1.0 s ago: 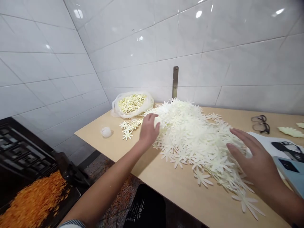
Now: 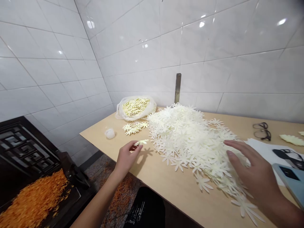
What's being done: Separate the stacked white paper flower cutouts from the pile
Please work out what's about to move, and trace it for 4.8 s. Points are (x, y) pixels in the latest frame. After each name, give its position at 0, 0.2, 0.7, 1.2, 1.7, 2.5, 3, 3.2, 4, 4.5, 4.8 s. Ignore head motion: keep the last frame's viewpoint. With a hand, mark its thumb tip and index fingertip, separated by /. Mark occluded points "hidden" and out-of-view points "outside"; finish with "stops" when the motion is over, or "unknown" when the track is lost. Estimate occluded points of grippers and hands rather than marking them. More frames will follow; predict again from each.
stack of white paper flower cutouts: (142, 142) (179, 156) (224, 154) (232, 148) (231, 147) (232, 152) (230, 145) (227, 141) (235, 144) stops
left hand: (143, 145)/(142, 145) (179, 158)/(174, 165) (231, 158)/(217, 154) (231, 145)/(230, 149) (227, 145)/(231, 142) (225, 148)/(230, 149) (225, 146)/(225, 145) (221, 143)/(222, 138) (229, 148)/(236, 143) (230, 147)/(236, 145) (230, 144)/(232, 141)
right hand: (229, 152)/(224, 146) (214, 169)/(210, 153) (233, 157)/(225, 156) (234, 149)/(242, 161) (235, 147)/(234, 152) (232, 146)/(234, 155) (230, 147)/(238, 140) (232, 147)/(233, 155) (232, 151)/(230, 158) (234, 149)/(233, 158) (233, 149)/(232, 160)

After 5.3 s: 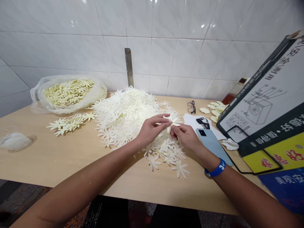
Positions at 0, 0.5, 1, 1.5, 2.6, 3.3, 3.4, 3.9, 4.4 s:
stack of white paper flower cutouts: (172, 123) (171, 122) (172, 122) (169, 130) (168, 129) (169, 132) (170, 132) (173, 133) (175, 134)
left hand: (171, 124)/(171, 124) (161, 114)/(158, 113) (159, 111)/(161, 110) (169, 127)/(166, 129) (166, 125)/(164, 125) (168, 126)/(167, 128) (168, 126)/(165, 129) (162, 123)/(160, 113) (166, 125)/(159, 132)
right hand: (172, 125)/(173, 137) (172, 124)/(173, 134) (173, 124)/(172, 133) (167, 129)/(172, 133) (166, 130)/(166, 130) (168, 127)/(172, 134) (169, 127)/(173, 134) (169, 126)/(171, 128) (169, 126)/(170, 126)

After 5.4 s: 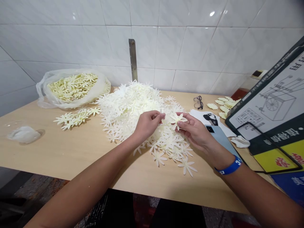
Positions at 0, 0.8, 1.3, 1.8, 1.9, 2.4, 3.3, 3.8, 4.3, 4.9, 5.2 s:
stack of white paper flower cutouts: (177, 120) (177, 124) (175, 125) (175, 120) (174, 122) (175, 126) (176, 127) (172, 125) (175, 123) (175, 124) (173, 128)
thin stack of white paper flower cutouts: hidden hidden hidden hidden hidden hidden hidden hidden hidden (101, 131) (73, 152)
left hand: (164, 113)/(164, 120) (173, 122)/(174, 121) (170, 120)/(172, 123) (171, 111)/(171, 121) (174, 116)/(173, 122) (174, 122)/(172, 122) (177, 121)/(175, 123) (171, 116)/(171, 120) (170, 116)/(172, 118) (101, 127)/(101, 130) (67, 144)/(66, 143)
right hand: (177, 122)/(177, 116) (175, 124)/(177, 126) (175, 124)/(178, 129) (183, 123)/(174, 121) (182, 125)/(172, 122) (173, 125)/(174, 127) (173, 124)/(177, 130) (174, 123)/(176, 129) (175, 123)/(178, 129) (176, 123)/(176, 129) (173, 126)/(175, 133)

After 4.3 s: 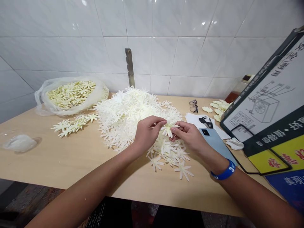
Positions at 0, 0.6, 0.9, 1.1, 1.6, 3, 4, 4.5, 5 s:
stack of white paper flower cutouts: (170, 128) (169, 129) (168, 133) (168, 135) (169, 136) (162, 139) (159, 141) (151, 157) (134, 149)
thin stack of white paper flower cutouts: hidden (98, 138) (71, 160) stops
left hand: (164, 121)/(167, 123) (98, 134)/(98, 137) (64, 152)/(62, 151) (111, 146)/(113, 140) (149, 132)/(149, 137) (135, 138)/(135, 138) (133, 147)/(134, 140) (149, 153)/(150, 158) (138, 150)/(138, 151)
right hand: (169, 128)/(173, 133) (170, 128)/(170, 133) (167, 131)/(170, 137) (165, 132)/(171, 139) (166, 131)/(169, 138) (162, 136)/(166, 144) (160, 140)/(160, 144) (150, 156)/(158, 160) (164, 136)/(163, 131)

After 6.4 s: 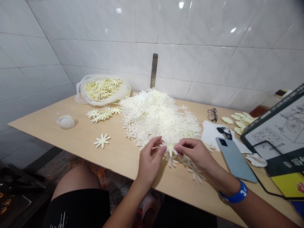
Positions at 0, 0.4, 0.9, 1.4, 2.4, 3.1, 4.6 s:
stack of white paper flower cutouts: (170, 147) (175, 148) (179, 141) (177, 146) (185, 143) (183, 144) hidden
left hand: (165, 147)/(163, 139) (162, 145)/(162, 148) (164, 146)/(160, 151) (164, 146)/(161, 153) (157, 143)/(155, 136) (153, 138)/(153, 134) (178, 114)/(175, 120)
right hand: (173, 146)/(177, 153) (176, 145)/(181, 153) (181, 139)/(182, 146) (179, 144)/(179, 149) (184, 139)/(185, 146) (179, 140)/(180, 145) (192, 128)/(194, 137)

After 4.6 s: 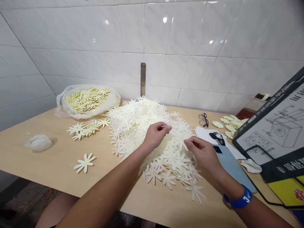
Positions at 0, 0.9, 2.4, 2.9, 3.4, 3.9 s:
thin stack of white paper flower cutouts: (85, 163) (106, 153) (185, 141) (182, 139) (179, 141) (180, 141)
left hand: (170, 125)/(167, 132) (105, 154)/(106, 154) (183, 142)/(186, 142) (180, 138)/(180, 140) (182, 142)/(179, 142) (181, 142)/(182, 145)
right hand: (185, 140)/(188, 149) (184, 145)/(180, 141) (183, 143)/(181, 149) (183, 142)/(179, 148) stops

